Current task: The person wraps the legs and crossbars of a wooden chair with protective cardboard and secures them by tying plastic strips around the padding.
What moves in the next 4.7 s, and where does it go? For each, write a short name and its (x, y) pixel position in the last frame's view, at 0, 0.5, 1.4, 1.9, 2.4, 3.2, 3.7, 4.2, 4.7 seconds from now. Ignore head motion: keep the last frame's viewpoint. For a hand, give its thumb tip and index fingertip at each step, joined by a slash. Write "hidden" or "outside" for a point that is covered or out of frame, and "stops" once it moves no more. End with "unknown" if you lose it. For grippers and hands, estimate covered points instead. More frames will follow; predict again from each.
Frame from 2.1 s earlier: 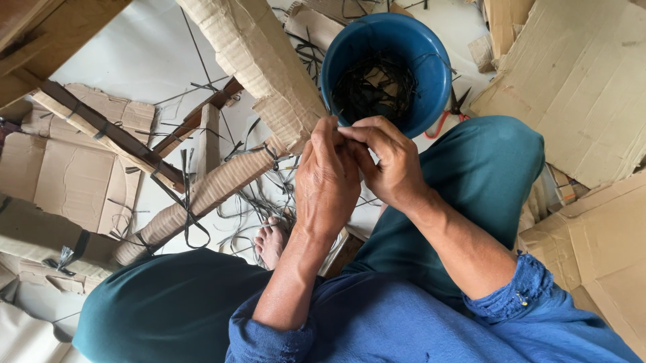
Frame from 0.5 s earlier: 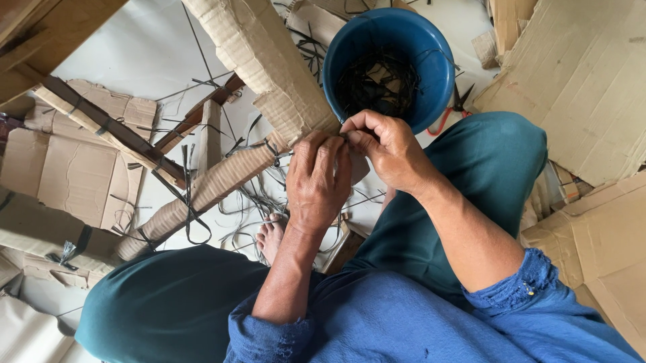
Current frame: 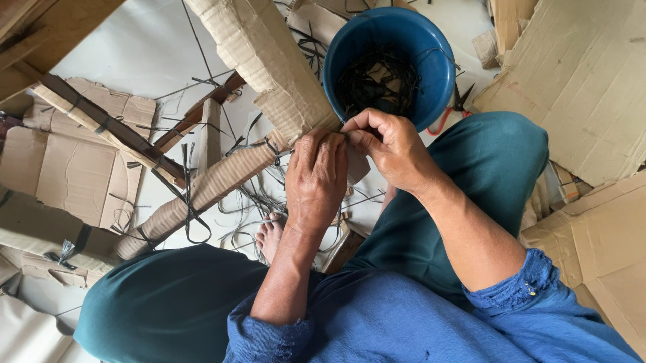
corrugated cardboard sleeve: (268, 66) (268, 66) (268, 66) (268, 66) (268, 66) (268, 66) (268, 66) (268, 66) (254, 45)
left hand: (340, 139)/(341, 138) (339, 139)/(339, 139) (335, 143)/(338, 144) (334, 145)/(338, 143) (329, 148)/(334, 145) (339, 145)/(335, 144) (331, 147)/(332, 147) (334, 146)/(333, 142) (272, 77)/(230, 54)
right hand: (349, 129)/(341, 129) (346, 130)/(340, 130) (345, 133)/(339, 131) (353, 126)/(352, 116) (359, 119)/(363, 110) (356, 118)/(351, 116) (353, 117)/(353, 128) (373, 101)/(364, 83) (287, 118)/(296, 36)

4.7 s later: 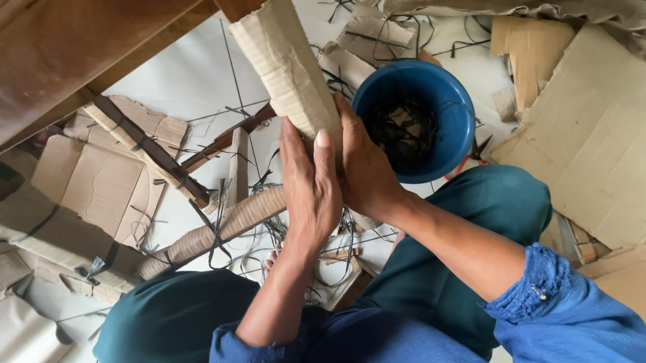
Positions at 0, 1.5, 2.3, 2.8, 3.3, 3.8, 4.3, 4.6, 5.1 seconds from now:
black plastic strip: hidden hidden hidden (375, 121) (410, 40) (309, 47) (232, 56) (276, 49) (275, 30)
corrugated cardboard sleeve: (301, 96) (303, 67) (298, 44) (296, 44) (295, 88) (293, 103) (291, 123) stops
left hand: (320, 131)/(281, 104) (254, 49)/(317, 44) (249, 47)/(308, 43) (247, 52)/(310, 42) (241, 65)/(305, 43) (258, 50)/(290, 51) (202, 67)/(216, 59) (249, 39)/(253, 36) (243, 14)/outside
right hand: (321, 162)/(340, 92) (368, 59)/(348, 90) (386, 125)/(377, 121) (376, 117)/(376, 121) (442, 49)/(432, 44) (309, 60)/(298, 70) (311, 20)/(318, 42) (296, 29)/(301, 43) (297, 25)/(295, 44)

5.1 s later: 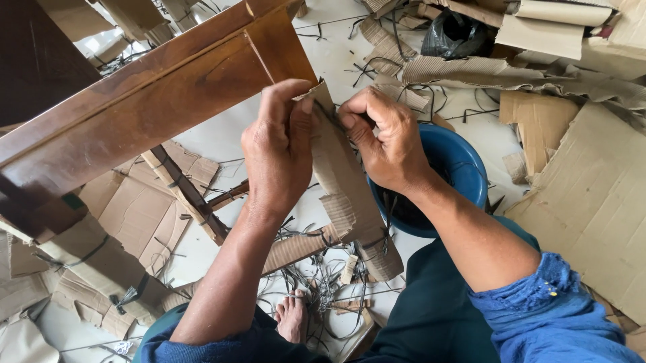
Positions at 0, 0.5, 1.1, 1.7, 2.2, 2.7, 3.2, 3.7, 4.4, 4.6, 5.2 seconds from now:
black plastic strip: (327, 112) (320, 119) (326, 112) (343, 112) (330, 122) (321, 125) (321, 122) (320, 121) (318, 114) (327, 110) (334, 105)
left hand: (304, 101)/(307, 86) (313, 108)/(314, 99) (318, 108)/(325, 106) (317, 113)/(320, 116) (319, 112)/(328, 109) (305, 126)/(290, 91) (337, 132)/(320, 120) (331, 133)/(315, 124) (287, 120)/(295, 129) (291, 112)/(304, 125) (310, 108)/(318, 122)
right hand: (344, 110)/(340, 121) (328, 121)/(326, 128) (328, 117)/(327, 102) (370, 97)/(372, 109) (325, 126)/(322, 100) (327, 121)/(328, 127) (326, 114)/(326, 125) (324, 112)/(325, 128) (337, 99)/(353, 117) (356, 86)/(355, 120) (369, 63)/(364, 91)

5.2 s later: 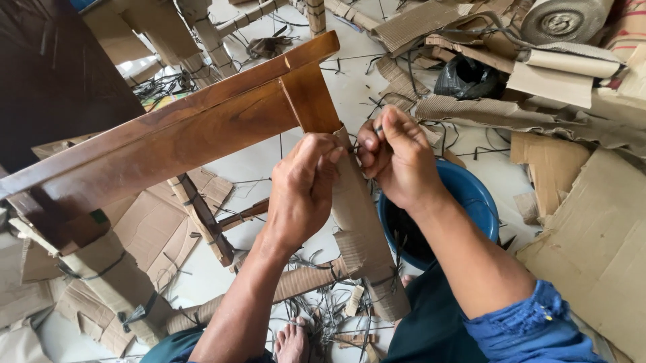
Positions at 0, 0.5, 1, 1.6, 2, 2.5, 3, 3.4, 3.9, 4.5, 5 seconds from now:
black plastic strip: (355, 145) (352, 139) (362, 133) (377, 137) (367, 139) (350, 123) (359, 129) (350, 139) (352, 141) (355, 141) (354, 148)
left hand: (334, 149)/(340, 162) (352, 145)/(351, 160) (359, 134)/(359, 139) (362, 149)/(367, 148) (365, 150)/(366, 151) (348, 140)/(338, 116) (351, 154)/(352, 118) (353, 162)/(349, 112) (349, 159)/(348, 117) (342, 148)/(345, 149) (351, 156)/(352, 154)
right hand: (390, 109)/(383, 133) (378, 110)/(371, 131) (375, 117)/(366, 139) (427, 108)/(382, 121) (365, 136)/(355, 136) (369, 142)/(368, 142) (367, 138)/(371, 134) (363, 149)/(356, 138) (361, 148)/(358, 145) (360, 149)/(354, 157) (358, 147)/(351, 152)

